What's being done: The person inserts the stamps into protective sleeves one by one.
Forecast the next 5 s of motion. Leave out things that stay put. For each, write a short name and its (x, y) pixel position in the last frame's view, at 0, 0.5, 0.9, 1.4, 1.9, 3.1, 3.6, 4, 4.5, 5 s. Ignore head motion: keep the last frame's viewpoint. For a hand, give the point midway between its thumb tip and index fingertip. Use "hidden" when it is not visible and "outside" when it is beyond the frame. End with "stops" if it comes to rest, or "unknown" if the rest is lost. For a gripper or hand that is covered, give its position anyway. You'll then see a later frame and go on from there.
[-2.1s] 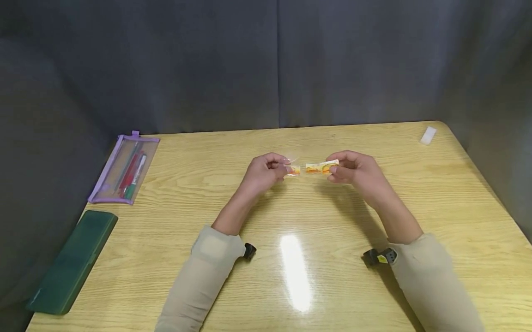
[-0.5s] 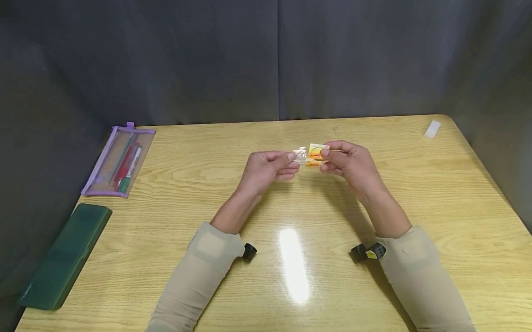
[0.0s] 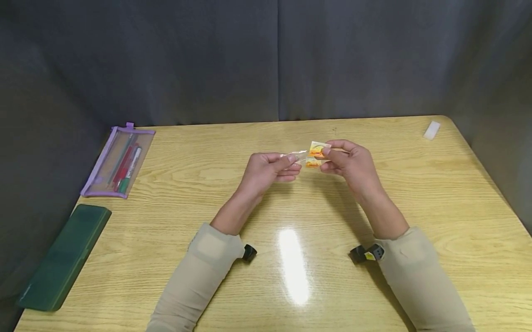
orange and yellow stamp: (319, 149) (318, 149) (317, 150) (318, 149) (316, 150) (314, 152) (312, 158) (311, 161) (311, 162) (309, 166)
clear plastic stamp sleeve: (298, 156) (297, 157) (297, 157) (298, 158) (297, 157) (296, 157) (295, 158) (296, 160) (295, 161) (302, 166)
right hand: (319, 151) (318, 151) (318, 151) (318, 151) (317, 152) (316, 154) (312, 161) (312, 164) stops

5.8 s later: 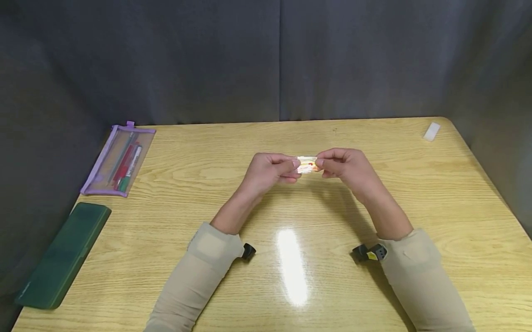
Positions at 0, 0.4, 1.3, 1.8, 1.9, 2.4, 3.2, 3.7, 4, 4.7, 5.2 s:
orange and yellow stamp: (309, 164) (307, 166) (306, 167) (305, 165) (303, 164) (302, 164) (304, 167) (303, 162) (306, 161) (308, 159) (314, 154)
clear plastic stamp sleeve: (303, 165) (302, 166) (302, 167) (301, 165) (300, 164) (300, 164) (303, 167) (303, 162) (306, 161) (308, 159) (314, 154)
left hand: (299, 164) (301, 164) (303, 167) (303, 165) (301, 164) (301, 163) (304, 167) (299, 160) (297, 159) (297, 155) (304, 149)
right hand: (314, 161) (312, 163) (312, 165) (310, 165) (310, 164) (310, 163) (311, 165) (312, 160) (313, 159) (316, 154) (325, 150)

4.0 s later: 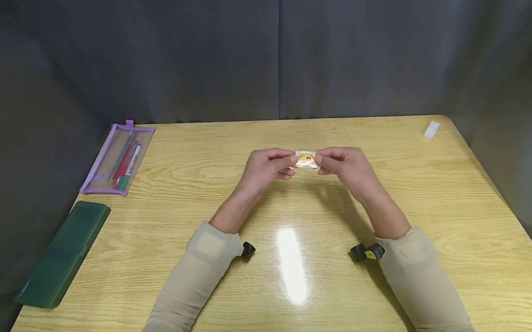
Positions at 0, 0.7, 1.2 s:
orange and yellow stamp: (306, 160) (307, 157) (314, 152)
clear plastic stamp sleeve: (305, 160) (307, 157) (314, 152)
left hand: (297, 158) (297, 154) (304, 148)
right hand: (312, 157) (315, 152) (324, 149)

